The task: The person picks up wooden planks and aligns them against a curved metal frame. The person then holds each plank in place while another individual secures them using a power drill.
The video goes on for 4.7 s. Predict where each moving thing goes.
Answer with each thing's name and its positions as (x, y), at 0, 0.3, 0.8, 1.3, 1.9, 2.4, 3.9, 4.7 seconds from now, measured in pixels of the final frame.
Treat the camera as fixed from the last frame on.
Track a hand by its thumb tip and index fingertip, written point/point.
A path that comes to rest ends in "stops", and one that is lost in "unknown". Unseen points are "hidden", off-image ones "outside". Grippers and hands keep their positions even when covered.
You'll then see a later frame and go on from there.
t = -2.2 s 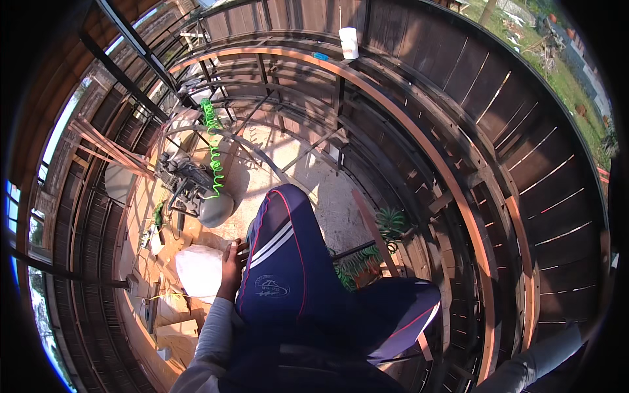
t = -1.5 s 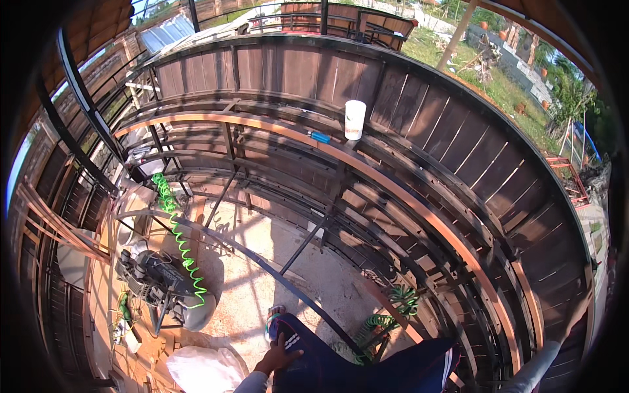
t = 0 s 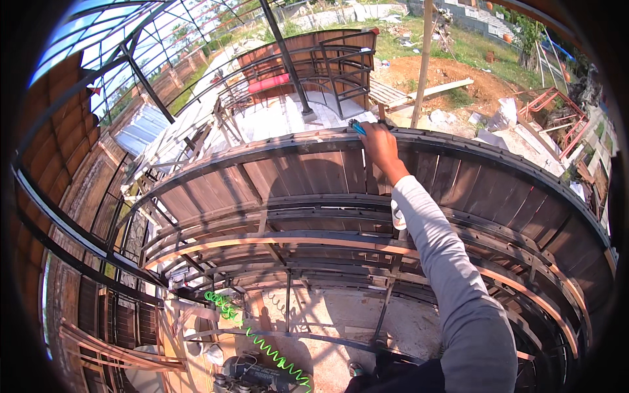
white plastic cup: (398, 215) (398, 215) (404, 207) (410, 113) (412, 103) hidden hidden hidden
left hand: (306, 349)/(306, 349) (306, 351)/(306, 350) (305, 351)/(307, 351) (306, 361)/(309, 363) outside outside outside outside
right hand: (362, 139)/(364, 128) (370, 132)/(371, 121) (391, 219)/(410, 187) (399, 115)/(423, 80) (401, 113)/(414, 96) (386, 160)/(403, 136) outside outside

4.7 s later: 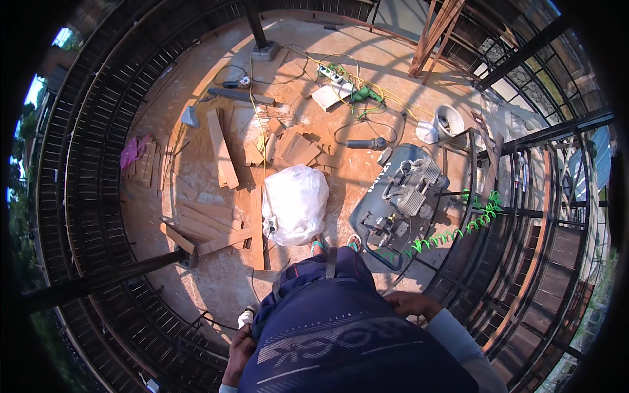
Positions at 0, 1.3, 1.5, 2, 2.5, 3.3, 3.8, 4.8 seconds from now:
bundle of wooden planks: (437, 34) (437, 34) (437, 34) (437, 34) (437, 34) (437, 34) (450, 5) (429, 5)
left hand: (254, 342)/(259, 334) (314, 114)/(313, 105) (335, 59)/(333, 61) outside/(367, 1) outside outside outside outside
right hand: (390, 318)/(373, 310) (376, 109)/(377, 107) (382, 91)/(384, 94) (388, 61)/(393, 67) (413, 31)/(415, 34) (462, 2)/(470, 9) outside outside

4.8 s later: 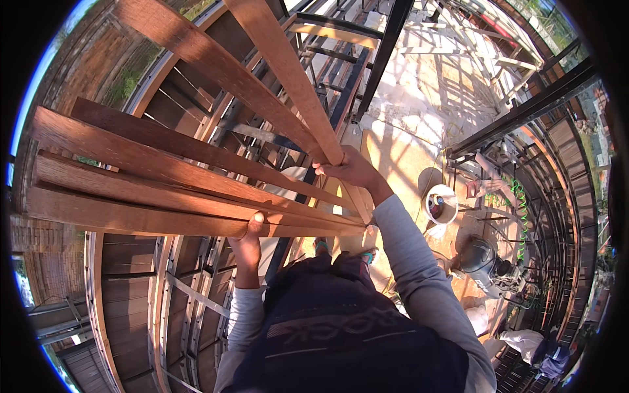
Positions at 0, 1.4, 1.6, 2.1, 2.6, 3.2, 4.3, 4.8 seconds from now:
bundle of wooden planks: (265, 192) (319, 126) (336, 131) (278, 208) (287, 199) (378, 199) (407, 221) (406, 257)
left hand: (258, 216)/(241, 202) (275, 241)/(259, 225) (297, 277)/(283, 248) (316, 228)/(324, 190) (456, 296)/(454, 257) (534, 188)/(533, 199) (542, 208)/(549, 175) (488, 294)/(484, 278)
right hand: (319, 170)/(315, 160) (343, 192)/(353, 160) (362, 198)/(368, 160) (335, 244)/(345, 199) (378, 263)/(390, 236) (441, 284)/(425, 274) (470, 272)/(455, 274) (459, 289)/(458, 283)

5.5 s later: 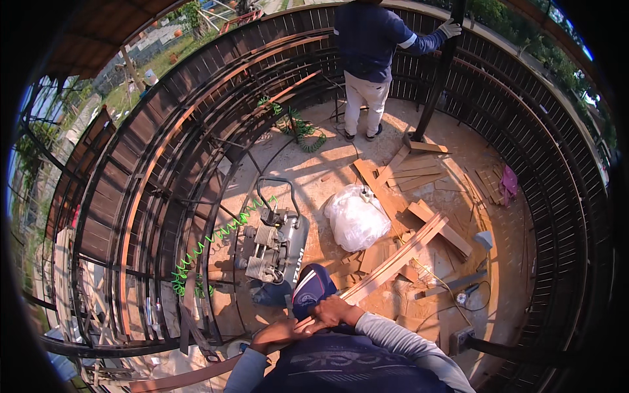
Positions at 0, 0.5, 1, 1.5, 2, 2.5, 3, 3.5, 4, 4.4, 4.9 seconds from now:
bundle of wooden planks: (314, 321) (319, 254) (282, 209) (298, 191) (309, 163) (295, 168) (275, 177) (261, 174) (247, 146) stops
single long wooden plank: hidden hidden hidden hidden hidden hidden hidden hidden hidden (232, 99) (227, 84)
left hand: (311, 338)/(295, 331) (292, 283)/(295, 280) (264, 222)/(262, 225) (291, 192)/(287, 195) (296, 147)/(292, 151) (272, 152)/(267, 156) (245, 174)/(244, 175) (230, 181)/(228, 176) (214, 157)/(206, 157) (192, 141)/(184, 142) (191, 116)/(184, 121)
right hand: (312, 332)/(323, 316) (353, 201)/(363, 191) (329, 156)/(334, 158) (294, 134)/(296, 142) (300, 100)/(305, 116) (300, 113)/(299, 119) (281, 131)/(283, 138) (261, 136)/(262, 140) (249, 106)/(247, 107) (235, 89)/(232, 91) (234, 75)/(233, 77)

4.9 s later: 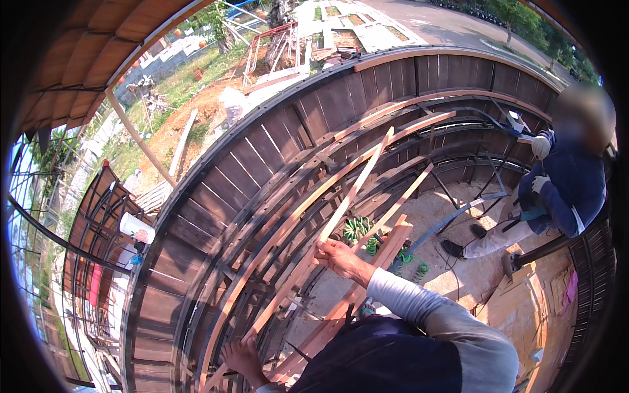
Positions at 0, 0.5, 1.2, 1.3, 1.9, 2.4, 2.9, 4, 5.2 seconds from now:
single long wooden plank: (307, 263) (299, 267) (270, 271) (265, 281) (234, 284) (221, 224) (222, 198) (210, 225) (216, 200)
left hand: (252, 338)/(240, 345) (256, 352)/(246, 361) (242, 351)/(230, 354) (240, 351)/(227, 351) (210, 357)/(194, 362) (176, 314)/(161, 321) (171, 279)/(154, 282) (190, 263)/(173, 264) (205, 208)/(184, 186)
right hand: (319, 242)/(317, 246) (307, 248)/(303, 251) (293, 220)/(289, 226) (297, 214)/(294, 218) (286, 191)/(278, 201) (268, 154)/(262, 163) (271, 135)/(263, 145) (289, 126)/(286, 130) (270, 132)/(266, 139)

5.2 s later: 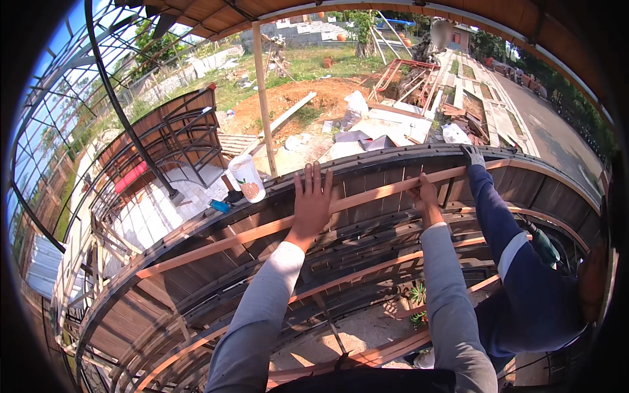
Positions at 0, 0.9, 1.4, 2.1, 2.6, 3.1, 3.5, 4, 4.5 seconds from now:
single long wooden plank: (344, 203) (335, 194) (341, 185) (335, 185) (334, 185) (333, 185) (348, 178) stops
left hand: (334, 206)/(331, 173) (328, 200)/(323, 176) (322, 193)/(319, 178) (327, 195)/(320, 180) (327, 191)/(322, 178) (331, 190)/(325, 167) (321, 191)/(313, 167) stops
right hand: (423, 172)/(415, 176) (369, 191)/(362, 154) (362, 184)/(359, 159) (362, 187)/(361, 158) (365, 183)/(363, 158) (369, 181)/(365, 152) (355, 184)/(358, 159) stops

